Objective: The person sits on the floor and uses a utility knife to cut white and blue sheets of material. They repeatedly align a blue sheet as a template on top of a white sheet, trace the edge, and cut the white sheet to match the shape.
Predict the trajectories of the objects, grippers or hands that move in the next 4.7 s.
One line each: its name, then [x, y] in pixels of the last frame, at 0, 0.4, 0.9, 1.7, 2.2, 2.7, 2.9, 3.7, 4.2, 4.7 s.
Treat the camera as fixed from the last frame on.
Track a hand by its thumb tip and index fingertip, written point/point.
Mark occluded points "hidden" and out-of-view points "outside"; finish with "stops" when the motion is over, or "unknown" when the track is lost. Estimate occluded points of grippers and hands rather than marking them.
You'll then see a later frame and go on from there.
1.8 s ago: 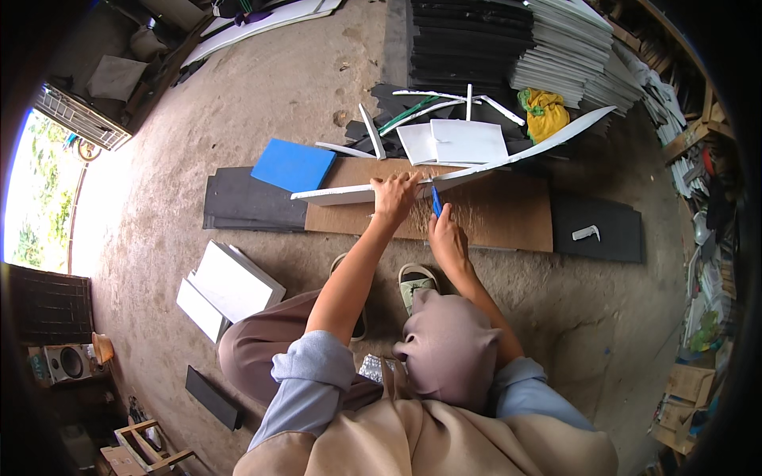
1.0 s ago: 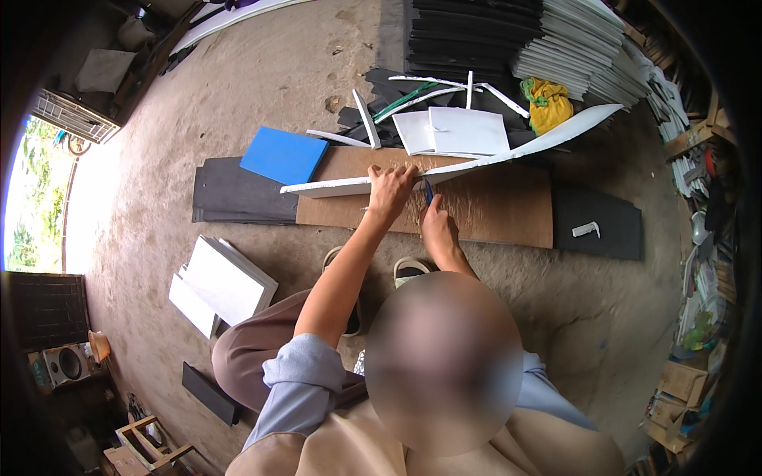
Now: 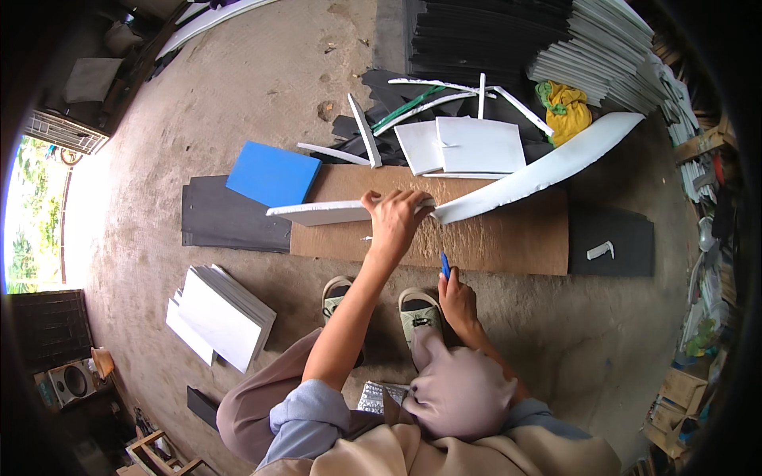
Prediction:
blue utility knife: [445, 267] [437, 245] [434, 242] [450, 246] [435, 145] [336, 174] [418, 153] [441, 168] [429, 182] [439, 179]
blue template sheet: [274, 175] [274, 175] [274, 175] [274, 175] [274, 175] [274, 175] [274, 175] [235, 154] [353, 233] [356, 221]
white rectangular foam piece: [345, 212] [347, 212] [348, 231] [347, 222] [318, 244] [303, 251] [337, 223] [356, 219] [356, 219] [350, 212]
long white foam sheet: [548, 170] [548, 172] [545, 172] [554, 200] [540, 200] stops
left hand: [428, 209]/[425, 201] [426, 207]/[425, 198] [423, 229]/[425, 215] [415, 216]/[417, 204] [277, 228]/[269, 196] [267, 220]/[253, 197] [254, 205]/[248, 198] [228, 204]/[226, 198] [291, 233]/[289, 226] [305, 254]/[293, 240]
right hand: [439, 276]/[448, 274] [431, 259]/[445, 249] [430, 257]/[444, 246] [440, 246]/[445, 247] [398, 204]/[424, 178] [335, 208]/[346, 186] [399, 179]/[411, 172] [429, 183]/[433, 183] [418, 196]/[422, 192] [427, 200]/[432, 190]

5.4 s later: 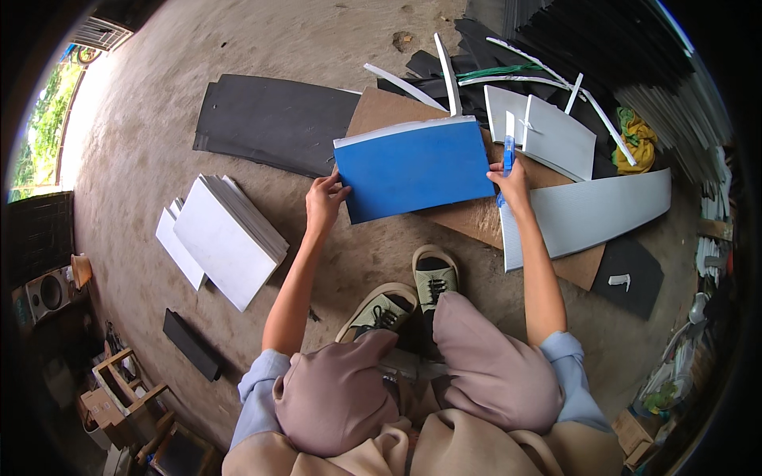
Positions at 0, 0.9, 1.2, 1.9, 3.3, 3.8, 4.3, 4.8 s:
blue utility knife: [508, 156] [509, 154] [508, 154] [504, 158] [437, 108] [423, 112] [458, 243] [423, 109]
blue template sheet: [413, 169] [415, 167] [415, 168] [420, 148] [389, 169] stops
white rectangular foam piece: [410, 158] [413, 160] [414, 161] [417, 145] [432, 162] stops
left hand: [349, 188]/[338, 172] [356, 188]/[341, 158] [356, 191]/[342, 158] [366, 180]/[353, 175] [413, 196]/[397, 127] [414, 198]/[397, 127] [416, 192]/[397, 123] unknown
right hand: [489, 172]/[500, 165] [490, 174]/[502, 164] [490, 174]/[501, 165] [490, 173]/[499, 168] [432, 111]/[443, 116] [420, 111]/[424, 118] [450, 231]/[459, 237] [416, 106]/[427, 114]

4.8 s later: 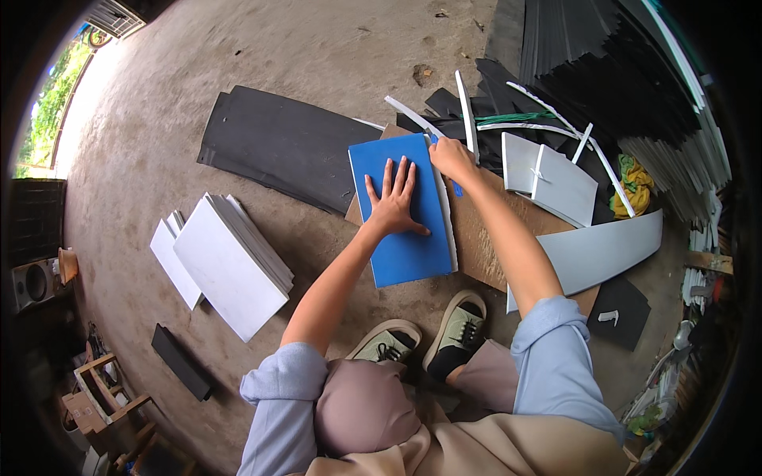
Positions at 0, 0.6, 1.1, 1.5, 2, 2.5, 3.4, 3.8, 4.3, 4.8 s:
blue utility knife: [439, 150] [458, 266] [456, 170] [436, 149] [460, 284] [464, 207] [545, 197] [589, 225] [563, 284] [563, 266]
blue template sheet: [402, 210] [400, 210] [405, 209] [403, 211] [403, 209] [402, 210] [355, 206] [358, 229] stops
white rectangular foam piece: [445, 205] [445, 205] [445, 205] [445, 205] [445, 205] [443, 192] [475, 183] [529, 190] [494, 248] [501, 256]
right hand: [434, 147]/[441, 154] [452, 255]/[457, 261] [452, 164]/[457, 167] [430, 151]/[432, 162] [457, 279]/[462, 280] [450, 213]/[460, 207] [518, 188]/[535, 186] [565, 215]/[580, 212] [560, 276]/[564, 265] [554, 278]/[553, 268]

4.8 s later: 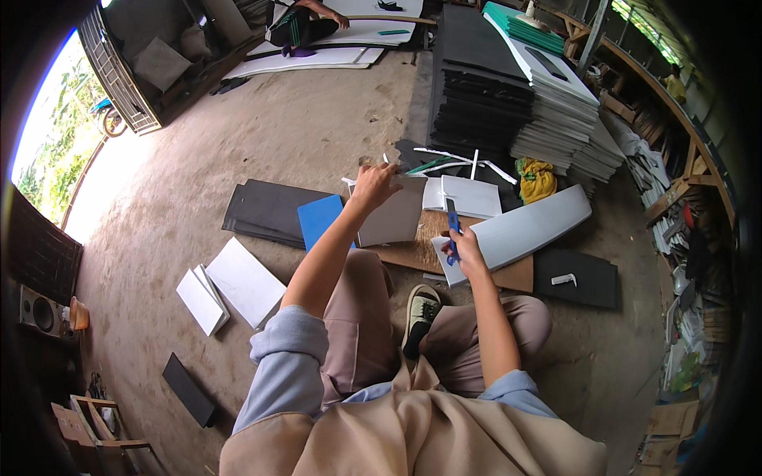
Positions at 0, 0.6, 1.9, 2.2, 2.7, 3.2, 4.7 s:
blue utility knife: [452, 221] [427, 201] [425, 209] [424, 202] [423, 199] [422, 204] [421, 206]
left hand: [398, 188]/[396, 173] [405, 189]/[412, 177] [404, 196]/[410, 186] [405, 192]/[409, 181] [406, 195]/[410, 186] [404, 195]/[408, 185] [422, 191]/[416, 184]
right hand: [449, 230]/[448, 227] [426, 207]/[432, 214] [424, 214]/[432, 221] [423, 210]/[430, 216] [421, 206]/[429, 210] [421, 213]/[428, 218] [421, 207]/[425, 210]

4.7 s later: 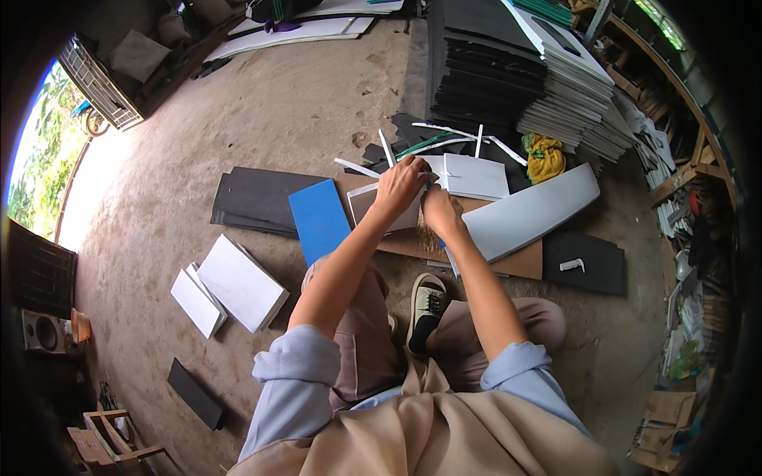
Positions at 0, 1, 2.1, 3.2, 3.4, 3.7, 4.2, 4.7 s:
blue utility knife: [430, 193] [427, 203] [428, 198] [426, 204] [425, 207] [425, 211] [428, 227] hidden
right hand: [430, 194]/[434, 196] [428, 203]/[431, 211] [429, 206]/[433, 210] [422, 214]/[432, 211] [420, 212]/[428, 209] [423, 216]/[429, 214] [421, 223]/[425, 223] [412, 241]/[419, 237]

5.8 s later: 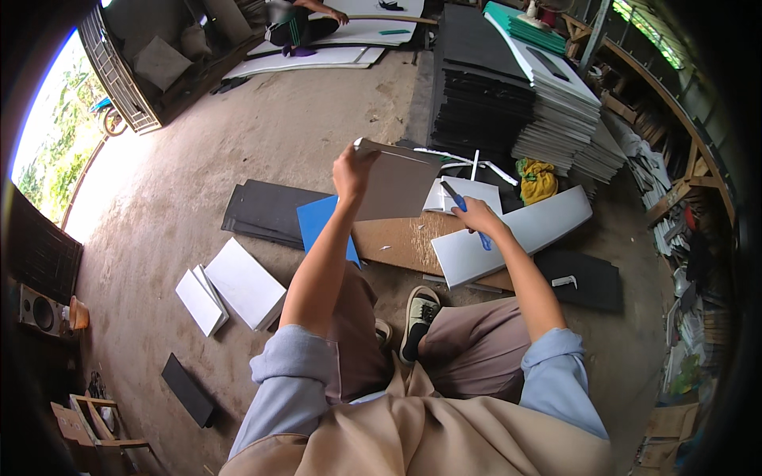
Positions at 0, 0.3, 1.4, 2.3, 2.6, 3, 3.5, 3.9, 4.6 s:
blue utility knife: [463, 208] [499, 176] [477, 174] [436, 193] [445, 207] [429, 227] [416, 249] [411, 257] [411, 258]
white rectangular foam piece: [394, 183] [402, 187] [399, 187] [399, 203] [384, 196] [365, 212] [356, 216] stops
thin white foam strip: hidden [479, 171] [449, 96] [430, 140] [443, 149] [415, 185] [397, 200] stops
left hand: [378, 152]/[363, 148] [364, 152]/[357, 150] [350, 148]/[343, 142] [398, 216]/[388, 177] [392, 207]/[364, 193] [367, 223]/[343, 211] [395, 248]/[393, 228] stops
right hand: [454, 209]/[462, 211] [479, 182]/[493, 175] [471, 148]/[477, 154] [427, 172]/[426, 174] [440, 187]/[437, 187] [420, 220]/[424, 221] [415, 249]/[423, 250] [409, 258]/[416, 262] [410, 258]/[416, 261]

